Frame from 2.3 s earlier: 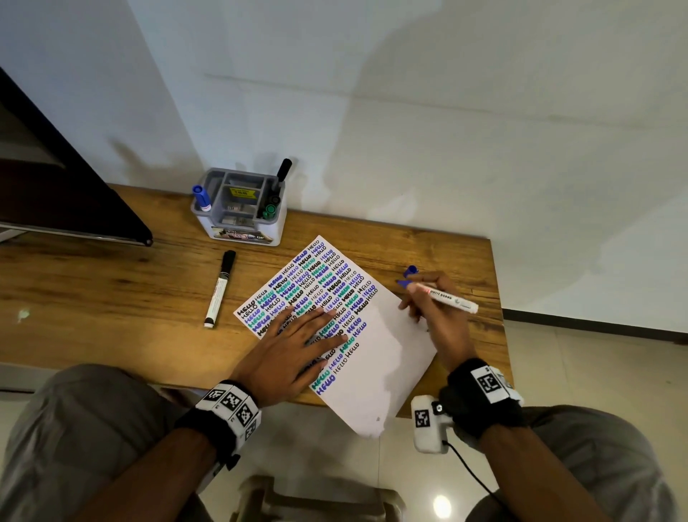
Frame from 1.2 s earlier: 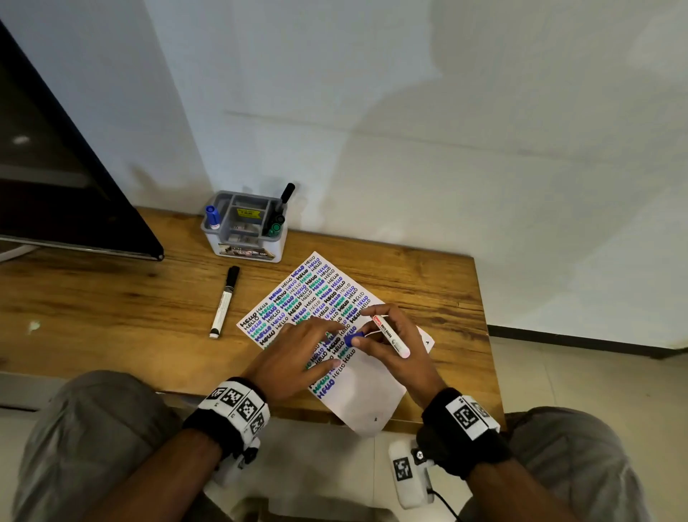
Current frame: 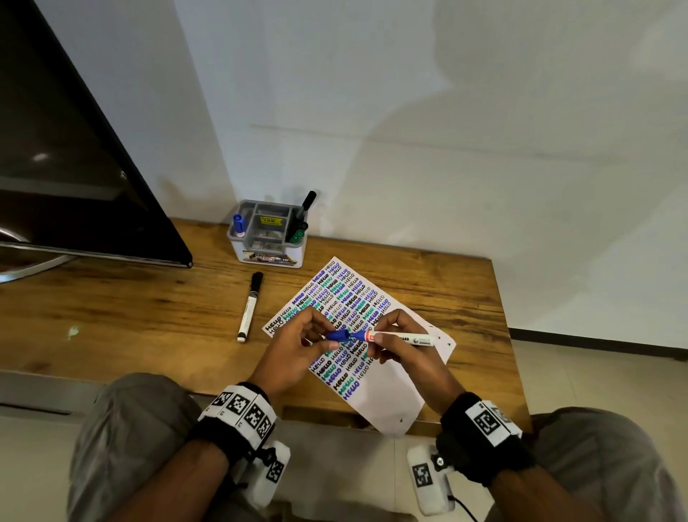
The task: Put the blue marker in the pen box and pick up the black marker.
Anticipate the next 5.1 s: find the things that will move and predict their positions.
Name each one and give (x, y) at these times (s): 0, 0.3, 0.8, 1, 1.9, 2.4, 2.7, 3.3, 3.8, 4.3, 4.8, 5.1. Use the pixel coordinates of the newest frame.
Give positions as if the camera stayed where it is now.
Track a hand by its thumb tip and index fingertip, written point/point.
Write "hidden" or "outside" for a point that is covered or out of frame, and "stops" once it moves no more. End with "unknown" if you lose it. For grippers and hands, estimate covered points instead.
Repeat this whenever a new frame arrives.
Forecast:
blue marker with white barrel: (396, 338) (381, 342) (368, 343) (364, 350) (328, 256) (253, 200) (247, 209) (243, 218) stops
blue marker cap: (337, 336) (340, 338) (337, 338) (334, 343) (345, 237) (266, 186) (247, 199) (241, 213) stops
black marker with white barrel: (249, 308) (249, 308) (249, 308) (249, 308) (249, 308) (249, 308) (249, 308) (250, 302) (315, 307) (358, 322) (348, 336) (345, 333)
black marker cap: (256, 282) (256, 282) (256, 282) (256, 282) (256, 282) (256, 282) (256, 282) (256, 281) (330, 280) (347, 298) (337, 336) (334, 333)
left hand: (337, 346)/(330, 330) (336, 347)/(334, 330) (333, 346)/(335, 332) (330, 352)/(334, 339) (286, 310)/(288, 302) (284, 317)/(287, 300) (281, 309)/(281, 295) (257, 313)/(241, 287) (312, 315)/(306, 282) (320, 309)/(327, 307) (330, 329)/(329, 332) (330, 325)/(329, 331)
right hand: (374, 332)/(376, 333) (370, 342)/(366, 332) (368, 340)/(370, 353) (364, 339)/(355, 344) (319, 261)/(324, 255) (254, 196)/(250, 191) (247, 209)/(242, 206) (289, 248)/(282, 250) (341, 305)/(338, 298) (350, 311)/(352, 314) (337, 339)/(342, 336) (335, 337)/(345, 335)

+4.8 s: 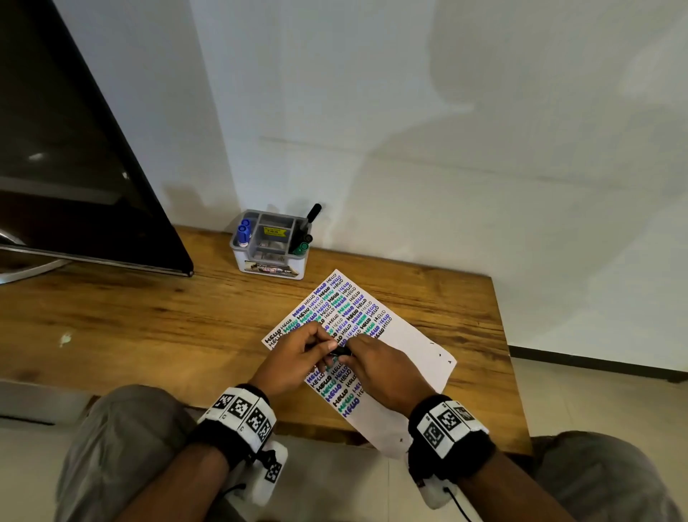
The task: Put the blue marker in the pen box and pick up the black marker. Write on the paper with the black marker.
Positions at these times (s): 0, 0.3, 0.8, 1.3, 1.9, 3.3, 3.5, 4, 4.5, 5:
black marker with white barrel: (350, 352) (348, 348) (378, 341) (426, 306) (442, 291) (412, 360) (410, 361) (411, 362) (414, 360) (415, 357)
black marker cap: (339, 351) (336, 348) (337, 341) (404, 314) (417, 311) stops
left hand: (332, 344)/(331, 347) (332, 340)/(331, 345) (332, 344)/(332, 338) (340, 361)/(347, 338) (340, 364)/(346, 344) (350, 383)/(361, 362) stops
right hand: (340, 354)/(343, 351) (337, 352)/(346, 351) (358, 334)/(353, 335) (407, 310)/(414, 306) (440, 288)/(435, 303) (388, 364)/(390, 360) (386, 365)/(391, 359) (387, 367)/(391, 362) (391, 362)/(394, 359) (390, 361)/(394, 356)

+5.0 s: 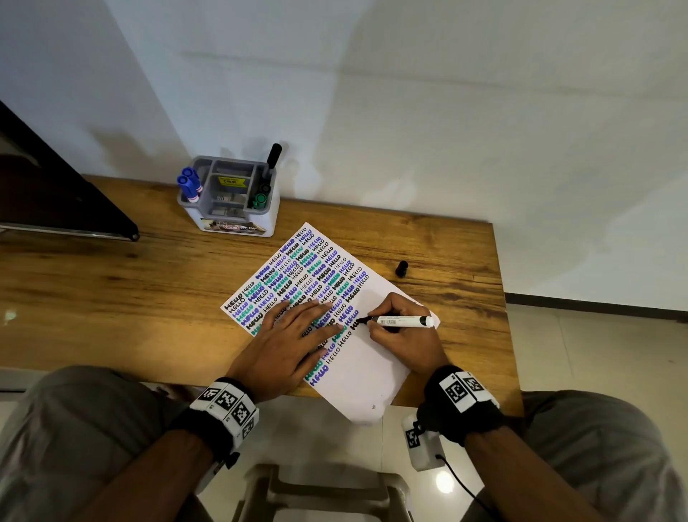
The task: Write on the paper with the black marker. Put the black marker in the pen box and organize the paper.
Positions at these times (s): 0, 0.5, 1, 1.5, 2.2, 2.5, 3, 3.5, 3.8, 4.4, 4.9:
black marker with white barrel: (396, 321) (397, 320) (396, 319) (399, 320) (401, 317) (412, 307) (417, 267) (407, 312) (378, 327) (385, 320) (359, 325)
black marker cap: (402, 268) (402, 268) (402, 268) (402, 268) (402, 268) (402, 268) (403, 268) (359, 314) (326, 332) (314, 322) (316, 317)
left hand: (323, 349)/(338, 327) (323, 349)/(338, 327) (323, 349)/(338, 327) (323, 349)/(338, 327) (322, 349)/(337, 326) (323, 350)/(337, 327) (324, 350)/(336, 323) (337, 334)/(338, 296) (326, 346)/(324, 330) (316, 334)/(314, 318) (308, 329)/(306, 313)
right hand: (370, 325)/(372, 321) (372, 325)/(375, 321) (371, 324)/(372, 320) (373, 323)/(376, 320) (373, 319)/(378, 317) (385, 309)/(387, 309) (393, 276)/(398, 246) (364, 319)/(378, 289) (334, 337)/(345, 305) (362, 321)/(362, 318) (364, 325)/(350, 316)

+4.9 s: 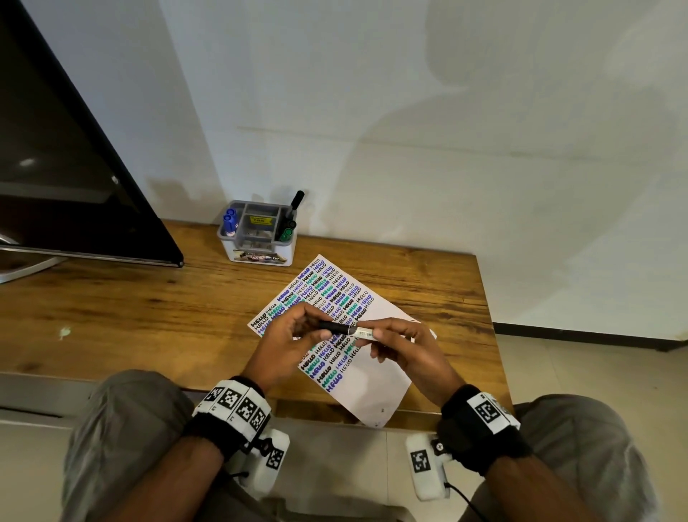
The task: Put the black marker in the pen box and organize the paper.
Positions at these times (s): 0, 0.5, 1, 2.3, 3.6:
black marker with white barrel: (369, 334) (354, 339) (334, 309) (223, 219) (223, 219)
black marker cap: (333, 327) (326, 332) (310, 297) (216, 216) (216, 216)
paper with HELLO writing: (343, 338) (343, 338) (343, 338) (343, 338) (367, 324)
left hand: (328, 336)/(327, 321) (322, 340)/(322, 329) (293, 305)/(291, 287) (272, 319)/(268, 298) (309, 375)/(315, 331)
right hand: (374, 329)/(363, 324) (354, 336)/(349, 341) (325, 315)/(336, 313) (287, 206)/(279, 205) (380, 372)/(387, 337)

